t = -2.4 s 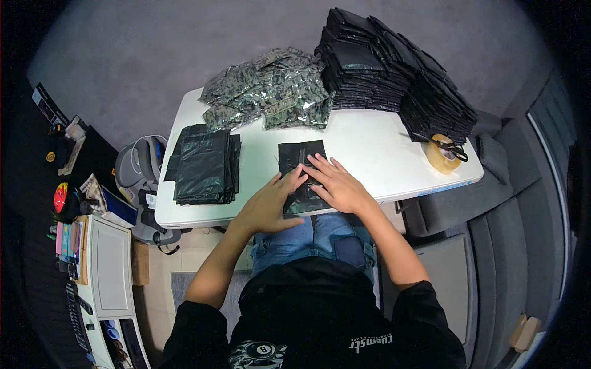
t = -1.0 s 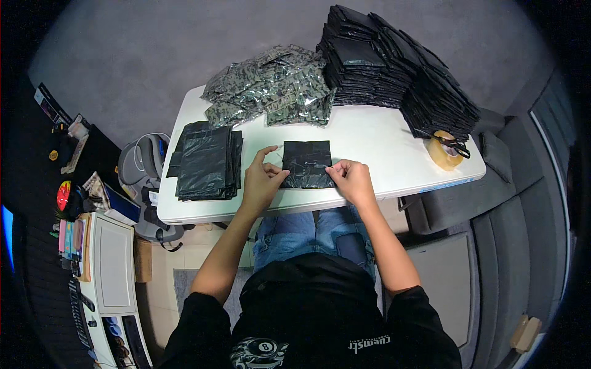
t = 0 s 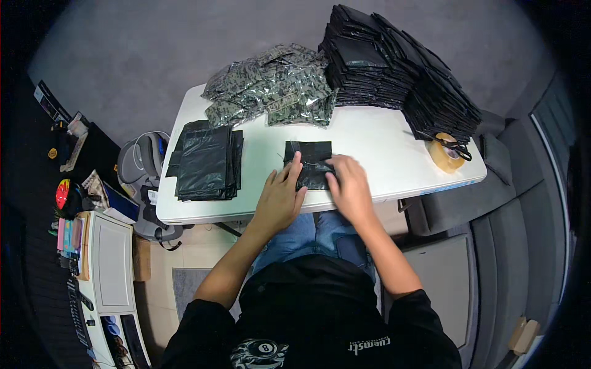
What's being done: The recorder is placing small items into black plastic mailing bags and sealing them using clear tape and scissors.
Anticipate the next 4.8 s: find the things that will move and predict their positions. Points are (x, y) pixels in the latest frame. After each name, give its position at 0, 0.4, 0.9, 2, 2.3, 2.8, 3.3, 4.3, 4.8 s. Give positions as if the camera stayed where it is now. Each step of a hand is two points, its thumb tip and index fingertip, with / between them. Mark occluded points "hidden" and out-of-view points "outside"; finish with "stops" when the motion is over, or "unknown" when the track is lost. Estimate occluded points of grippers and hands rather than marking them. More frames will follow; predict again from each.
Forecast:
black plastic mailing bag: (308, 165) (309, 165) (309, 165) (310, 165) (309, 164) (310, 164) (309, 164) (309, 149) (310, 162)
left hand: (303, 190)/(294, 154) (307, 196)/(302, 162) (312, 210)/(297, 173) (279, 160)/(307, 165) (279, 160)/(304, 168) (282, 159)/(305, 170) (290, 162)/(286, 157) (297, 133)/(293, 127) (300, 195)/(296, 182)
right hand: (328, 177)/(334, 170) (311, 207)/(321, 174) (312, 209)/(323, 173) (311, 209)/(325, 174) (313, 208)/(324, 175) (306, 194)/(318, 163) (303, 194)/(317, 164) (317, 140)/(323, 131) (324, 191)/(327, 181)

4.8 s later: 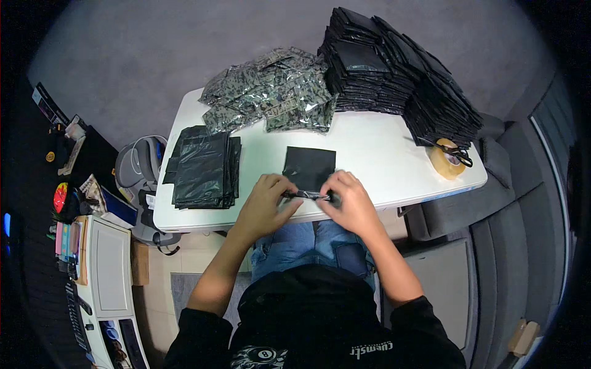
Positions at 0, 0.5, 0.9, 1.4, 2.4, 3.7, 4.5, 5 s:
black plastic mailing bag: (308, 172) (311, 171) (309, 172) (309, 172) (391, 133) (359, 132) stops
camouflage patch in clear wrapper: hidden hidden hidden hidden (299, 116) (289, 114) (294, 133) (305, 166)
left hand: (298, 205)/(294, 192) (318, 177)/(305, 150) (316, 177)/(303, 150) (307, 172)/(299, 149) (280, 155)/(292, 158) (292, 162)/(291, 165) (247, 152)/(256, 154) (307, 177)/(304, 155)
right hand: (322, 201)/(326, 191) (303, 175)/(313, 149) (302, 174)/(314, 150) (305, 177)/(316, 151) (372, 148)/(376, 137) (316, 129)/(324, 116) (311, 132)/(321, 133) (309, 169)/(316, 145)

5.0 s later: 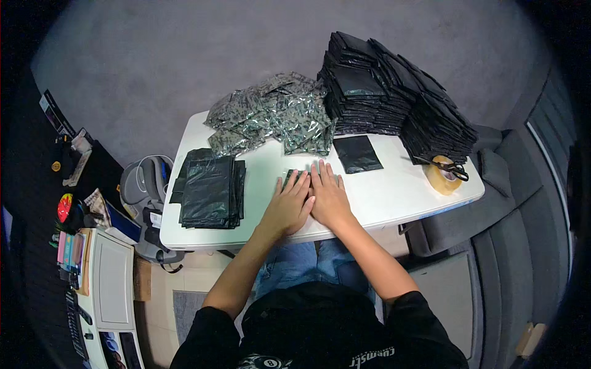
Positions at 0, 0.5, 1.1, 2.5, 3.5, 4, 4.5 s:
camouflage patch in clear wrapper: (307, 187) (306, 187) (298, 191) (285, 197) hidden hidden (274, 196)
black plastic mailing bag: (208, 190) (208, 190) (208, 190) (208, 190) (271, 185) (313, 189) (324, 190)
left hand: (309, 198)/(306, 177) (310, 198)/(302, 174) (293, 196)/(282, 174) (256, 200)/(250, 191) (263, 174)/(260, 174) (286, 180)/(281, 189) (306, 178)/(300, 185)
right hand: (310, 190)/(317, 167) (306, 194)/(316, 171) (302, 200)/(314, 175) (290, 209)/(294, 183) (277, 192)/(279, 178) (339, 181)/(339, 175) (336, 188)/(347, 174)

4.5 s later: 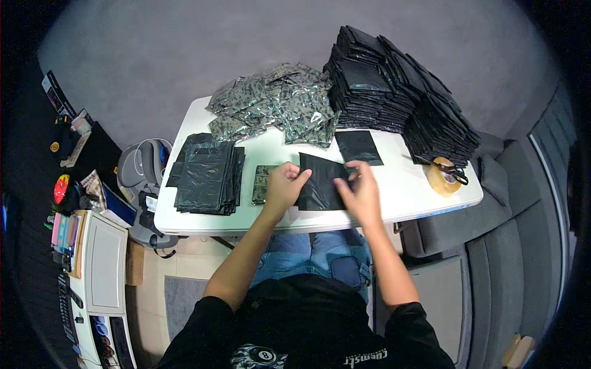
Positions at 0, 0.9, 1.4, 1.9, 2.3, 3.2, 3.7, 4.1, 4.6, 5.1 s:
camouflage patch in clear wrapper: (272, 184) (272, 184) (272, 184) (272, 184) (280, 184) (283, 189) (279, 177) (286, 189) (288, 196) (283, 195)
black plastic mailing bag: (325, 183) (342, 188) (343, 188) (343, 186) (341, 185) (340, 185) (340, 184) (337, 187) stops
left hand: (307, 169)/(301, 176) (316, 173)/(319, 173) (318, 175)/(317, 172) (312, 179)/(311, 167) (294, 183)/(290, 160) (287, 178)/(282, 167) (274, 157)/(269, 150) (294, 175)/(292, 169) (299, 177)/(294, 173) (287, 179)/(278, 179)
right hand: (337, 181)/(349, 168) (318, 180)/(323, 183) (320, 181)/(323, 184) (334, 175)/(335, 179) (322, 180)/(326, 183) (320, 180)/(324, 184) (318, 180)/(322, 182) (312, 183)/(316, 184) (307, 186)/(311, 188) (305, 190)/(309, 192)

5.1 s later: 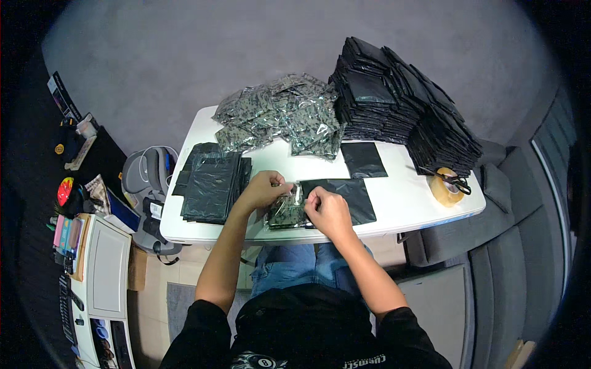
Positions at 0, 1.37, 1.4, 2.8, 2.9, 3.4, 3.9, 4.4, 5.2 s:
black plastic mailing bag: (339, 201) (334, 199) (334, 197) (325, 198) (321, 197) (323, 182) (322, 182) (320, 187) (302, 177)
left hand: (291, 189)/(282, 190) (287, 195)/(282, 180) (288, 196)/(283, 180) (300, 197)/(314, 177) (299, 195)/(311, 175) (295, 180)/(305, 155) (293, 174)/(312, 148) (293, 157)/(301, 129) (271, 151)/(294, 155)
right hand: (310, 201)/(314, 203) (310, 194)/(314, 197) (311, 193)/(315, 195) (329, 188)/(336, 178) (336, 210)/(337, 191) (353, 189)/(355, 176) (354, 172)/(357, 163) (348, 171)/(353, 165) (327, 205)/(328, 203)

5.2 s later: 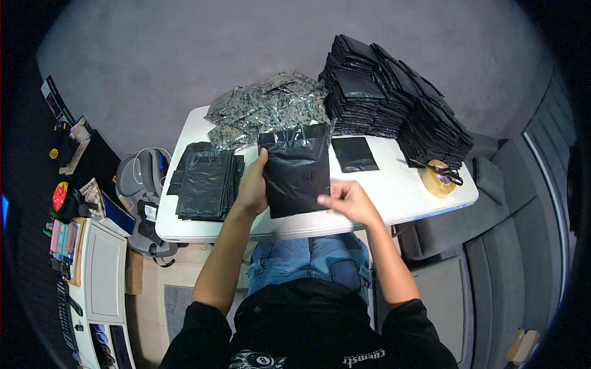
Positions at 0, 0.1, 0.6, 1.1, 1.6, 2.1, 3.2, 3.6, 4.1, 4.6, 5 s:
black plastic mailing bag: (295, 172) (293, 172) (311, 159) (315, 161) (307, 185) (302, 192) stops
left hand: (264, 147)/(287, 150) (259, 145)/(283, 148) (289, 152)/(299, 147) (292, 177)/(293, 181) (282, 150)/(290, 167) (290, 184)/(286, 166) (308, 196)/(295, 175) (304, 188)/(295, 172) (298, 187)/(286, 167) (298, 206)/(287, 179) (283, 185)/(272, 171)
right hand: (321, 198)/(321, 196) (325, 211)/(325, 210) (320, 157)/(320, 156) (329, 152)/(327, 150) (331, 154)/(322, 165) (312, 189)/(321, 169) (298, 199)/(306, 177) (300, 194)/(306, 176) (300, 193)/(311, 170) (304, 200)/(312, 176) (307, 191)/(325, 166)

